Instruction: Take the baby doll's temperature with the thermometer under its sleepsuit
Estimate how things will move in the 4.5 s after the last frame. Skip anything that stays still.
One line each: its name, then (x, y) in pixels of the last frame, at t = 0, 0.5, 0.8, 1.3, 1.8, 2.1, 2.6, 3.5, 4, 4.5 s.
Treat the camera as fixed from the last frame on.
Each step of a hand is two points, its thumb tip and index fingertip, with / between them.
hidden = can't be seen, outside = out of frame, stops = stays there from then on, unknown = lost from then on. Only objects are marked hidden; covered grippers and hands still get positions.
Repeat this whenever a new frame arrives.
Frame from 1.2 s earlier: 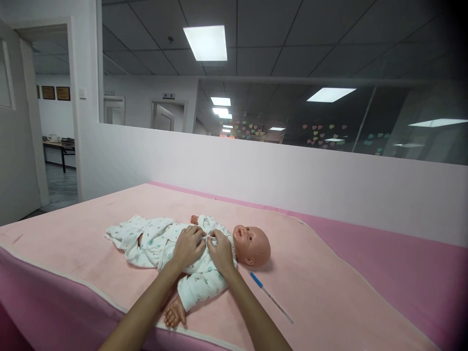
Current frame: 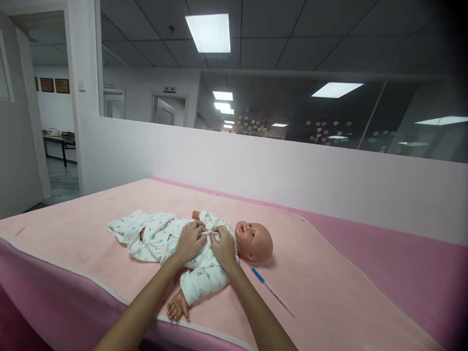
white patterned baby sleepsuit: (176, 240) (176, 239) (176, 240) (173, 239) (180, 249) (180, 251) (177, 250) stops
left hand: (204, 235)/(207, 235) (207, 232)/(208, 234) (203, 231)/(207, 234) (195, 225)/(199, 227) (186, 222)/(187, 232) (186, 229)/(191, 230) (186, 239)/(193, 235) (185, 235)/(190, 238) stops
right hand: (214, 233)/(212, 235) (215, 233)/(212, 234) (211, 234)/(209, 233) (211, 232)/(209, 234) (204, 233)/(199, 231) (201, 234)/(200, 237) stops

